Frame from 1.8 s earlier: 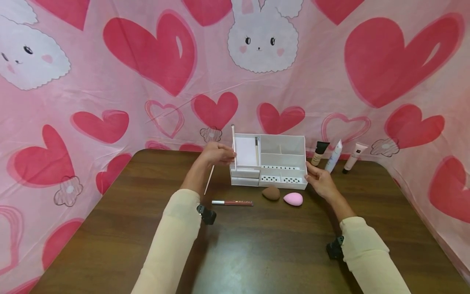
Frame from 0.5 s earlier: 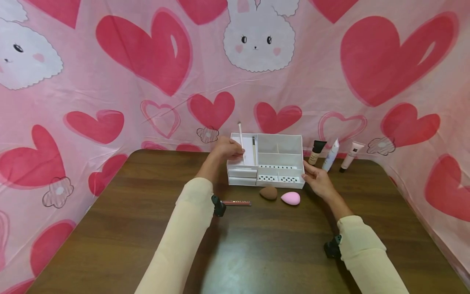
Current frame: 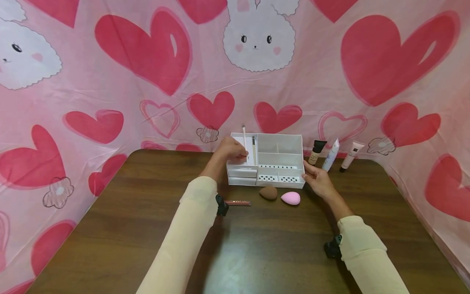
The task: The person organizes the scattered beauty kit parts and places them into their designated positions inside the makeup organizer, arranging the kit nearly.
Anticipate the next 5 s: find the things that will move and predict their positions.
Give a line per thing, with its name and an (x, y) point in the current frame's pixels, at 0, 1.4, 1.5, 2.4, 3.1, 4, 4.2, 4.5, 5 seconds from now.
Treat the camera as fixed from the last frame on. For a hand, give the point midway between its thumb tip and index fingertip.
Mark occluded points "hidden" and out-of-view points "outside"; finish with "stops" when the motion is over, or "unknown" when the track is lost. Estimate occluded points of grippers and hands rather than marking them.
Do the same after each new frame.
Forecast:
left hand: (247, 155) (251, 158) (251, 157) (250, 160) (244, 153) (219, 154) (216, 158) (211, 166) (207, 175)

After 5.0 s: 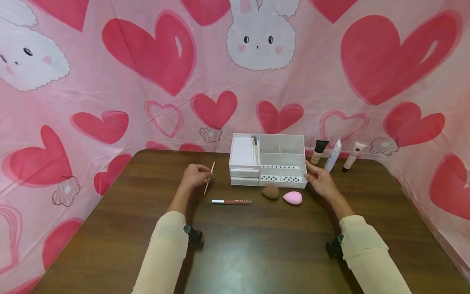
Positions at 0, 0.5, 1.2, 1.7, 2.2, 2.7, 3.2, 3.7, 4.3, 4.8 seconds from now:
slim white makeup brush: (209, 178) (209, 178) (208, 179) (208, 179) (207, 178) (211, 171) (215, 163) (219, 156) (227, 148) (234, 143)
left hand: (210, 174) (206, 181) (203, 186) (204, 185) (205, 186) (210, 180) (216, 173) (220, 166) (228, 156) (236, 151)

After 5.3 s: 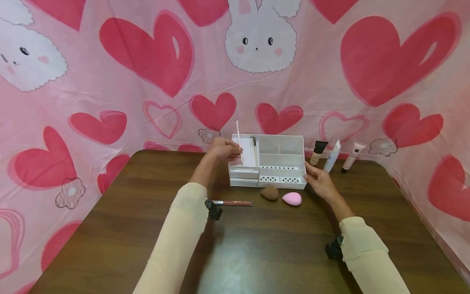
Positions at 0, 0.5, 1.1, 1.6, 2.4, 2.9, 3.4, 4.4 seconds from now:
slim white makeup brush: (239, 142) (244, 144) (248, 148) (249, 150) stops
left hand: (242, 150) (246, 153) (248, 159) (249, 160) (249, 161) (245, 156) (231, 153) (232, 155)

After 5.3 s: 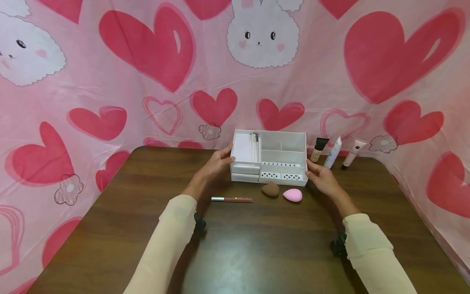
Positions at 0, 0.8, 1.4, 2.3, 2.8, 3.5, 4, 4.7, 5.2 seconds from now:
red-brown lip pencil with silver cap: (232, 199) (232, 199) (232, 199) (232, 200) (234, 197) (243, 189) (256, 172) (276, 156) (280, 155)
right hand: (308, 166) (273, 179) (237, 195) (229, 203) (231, 200) (241, 193) (255, 176) (276, 158) (281, 157)

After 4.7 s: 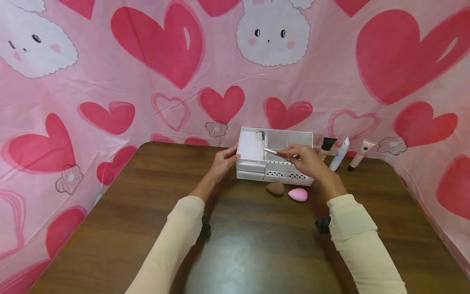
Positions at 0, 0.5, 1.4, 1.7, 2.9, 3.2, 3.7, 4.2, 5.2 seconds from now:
right hand: (283, 157) (287, 156) (286, 159) (286, 160) (287, 165) (288, 165) (286, 163) (287, 157) (294, 174)

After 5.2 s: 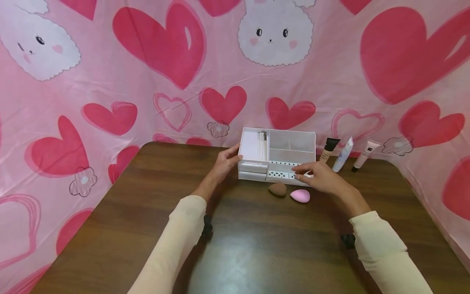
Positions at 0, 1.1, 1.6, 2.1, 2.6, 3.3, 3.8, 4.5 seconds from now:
brown makeup sponge: (278, 189) (278, 189) (278, 188) (279, 187) (284, 174) (282, 166) (278, 170) (277, 171)
right hand: (296, 175) (279, 191) (280, 191) (281, 188) (288, 175) (286, 167) (282, 172) (280, 173)

